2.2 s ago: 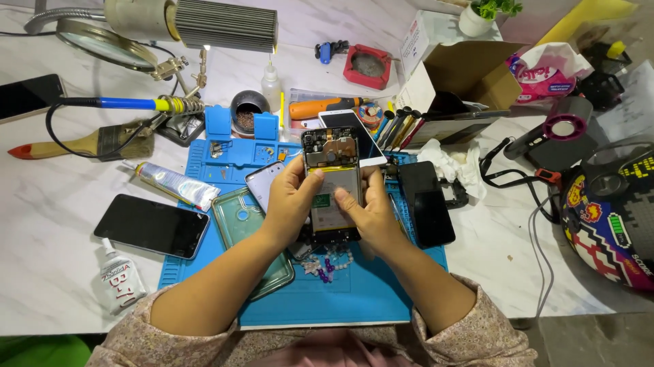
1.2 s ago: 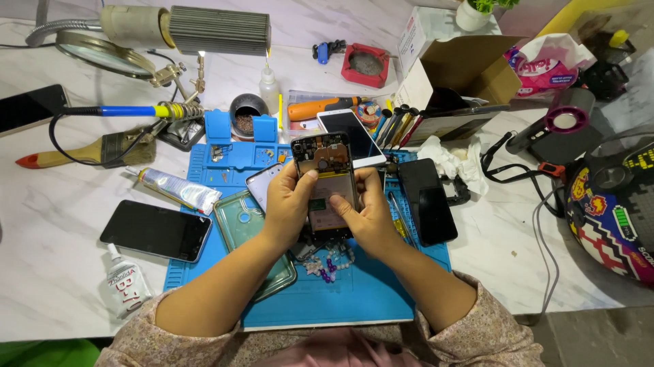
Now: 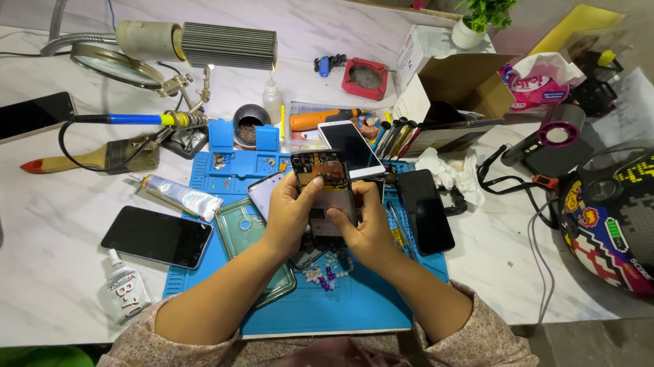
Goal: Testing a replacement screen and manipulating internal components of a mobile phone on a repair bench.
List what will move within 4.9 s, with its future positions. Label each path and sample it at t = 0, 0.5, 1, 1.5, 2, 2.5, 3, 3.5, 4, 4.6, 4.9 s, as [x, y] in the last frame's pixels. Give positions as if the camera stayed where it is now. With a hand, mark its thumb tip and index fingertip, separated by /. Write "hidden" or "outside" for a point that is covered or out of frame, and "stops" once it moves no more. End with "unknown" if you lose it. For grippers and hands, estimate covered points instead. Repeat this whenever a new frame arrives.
black realme smartphone with back cover removed: [324, 194] [322, 196] [337, 202] [328, 203] [325, 202] [332, 205] [331, 205] [341, 207] [342, 202] stops
left hand: [324, 179]/[325, 179] [322, 177]/[324, 177] [331, 220]/[349, 168] [323, 226]/[356, 172] [328, 225]/[355, 171] [335, 234]/[358, 170] [332, 229]/[359, 170] [351, 229]/[356, 172] [358, 219]/[349, 183] [356, 217]/[351, 172] [357, 222]/[347, 167]
right hand: [330, 210]/[346, 200] [327, 211]/[344, 198] [345, 201]/[341, 185] [331, 216]/[343, 199] [336, 231]/[337, 187] [338, 235]/[336, 192] [342, 226]/[342, 186] [357, 212]/[349, 188] [356, 203]/[353, 182] [358, 211]/[361, 207] [357, 213]/[362, 213]

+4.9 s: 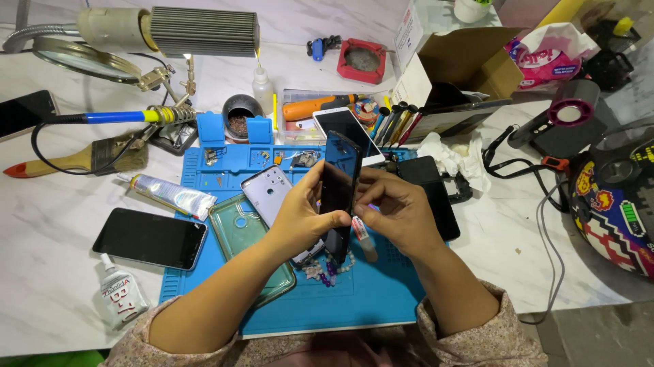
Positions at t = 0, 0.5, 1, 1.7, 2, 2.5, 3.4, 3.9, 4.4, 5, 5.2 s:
left hand: [355, 219]/[342, 159] [357, 221]/[334, 151] [355, 223]/[337, 151] [358, 219]/[332, 150] [357, 218]/[327, 149] stops

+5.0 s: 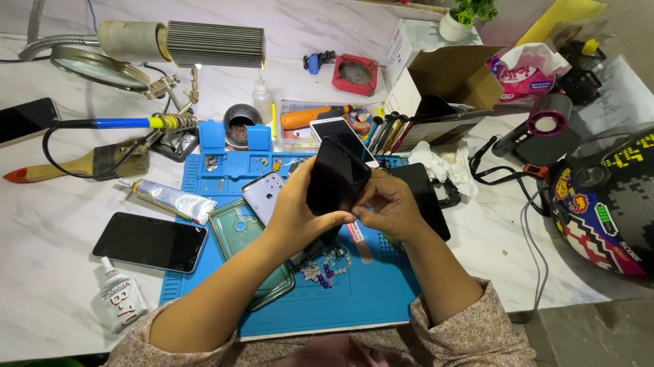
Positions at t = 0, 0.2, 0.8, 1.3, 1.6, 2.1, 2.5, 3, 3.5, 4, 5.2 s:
black realme smartphone with back cover removed: [335, 189] [336, 188] [335, 188] [319, 183] [302, 171] [315, 170] [329, 167] [341, 161] [342, 171] [343, 177] [345, 184]
left hand: [356, 217]/[324, 153] [356, 217]/[326, 154] [355, 217]/[325, 155] [345, 198]/[308, 148] [327, 178]/[295, 146] [317, 177]/[295, 137] [313, 180]/[304, 140] [309, 175]/[317, 153] [331, 183]/[324, 169] [337, 190]/[332, 179] [334, 190]/[334, 183]
right hand: [355, 211]/[363, 208] [353, 211]/[363, 209] [354, 209]/[362, 206] [348, 199]/[347, 189] [317, 226]/[325, 190] [324, 203]/[323, 186] [344, 194]/[336, 187] [354, 185]/[345, 181] [360, 174]/[344, 172] [357, 179]/[340, 186] [354, 182]/[335, 202]

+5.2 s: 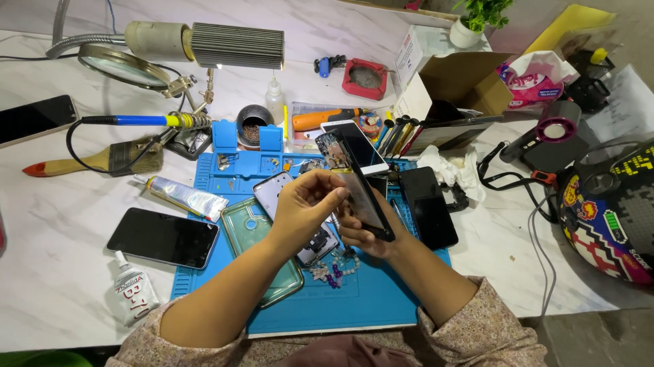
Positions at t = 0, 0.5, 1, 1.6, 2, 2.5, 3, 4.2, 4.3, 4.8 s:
black realme smartphone with back cover removed: [355, 185] [347, 182] stops
left hand: [345, 189]/[345, 183] [317, 174]/[336, 166] stops
right hand: [363, 183]/[344, 202] [360, 185]/[348, 178] [346, 184]/[342, 177] [343, 186]/[339, 181] [343, 186]/[339, 180] [346, 186]/[340, 179] stops

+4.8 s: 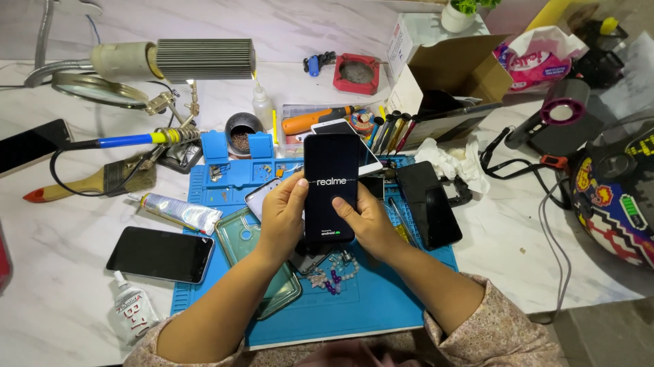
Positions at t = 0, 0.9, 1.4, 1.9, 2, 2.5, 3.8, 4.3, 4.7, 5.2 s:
black realme smartphone with back cover removed: [331, 188] [330, 187] [343, 182] [344, 184] [341, 187] [340, 193] [324, 184] [387, 144] [507, 113] [474, 115]
left hand: [306, 180]/[322, 166] [302, 178]/[319, 166] [310, 184]/[332, 180] [315, 192]/[333, 203] [324, 195]/[334, 206] [314, 190]/[323, 214] [291, 180]/[303, 209] [309, 181]/[322, 188] [349, 220]/[333, 223] [330, 218]/[349, 209]
right hand: [336, 192]/[329, 185] [334, 195]/[328, 181] [352, 190]/[343, 174] [353, 192]/[342, 186] [352, 193]/[342, 191] [369, 188]/[335, 183] [367, 183]/[326, 184] [407, 175]/[361, 153] [430, 151]/[502, 132] [410, 158]/[472, 130]

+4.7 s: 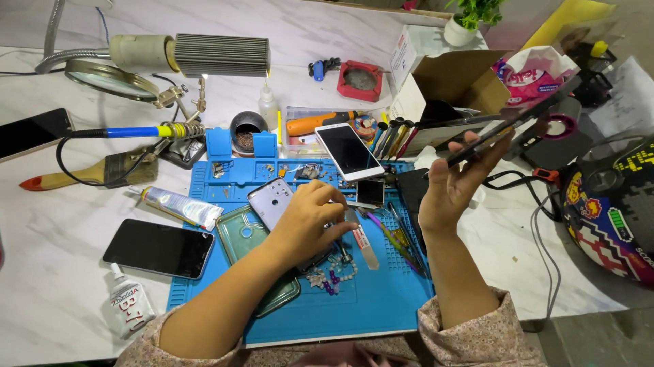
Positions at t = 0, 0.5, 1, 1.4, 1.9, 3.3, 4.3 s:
black realme smartphone with back cover removed: [511, 122] [479, 122] [475, 125] [473, 123] [473, 124] [456, 128] [452, 127]
left hand: [355, 220]/[338, 223] [335, 219]/[355, 210] [341, 240]/[349, 237] stops
right hand: [436, 156]/[505, 140] [417, 161]/[476, 137] [418, 162]/[475, 138] [416, 162]/[471, 137] [418, 163]/[473, 137] [407, 167]/[459, 140] [403, 167]/[454, 138]

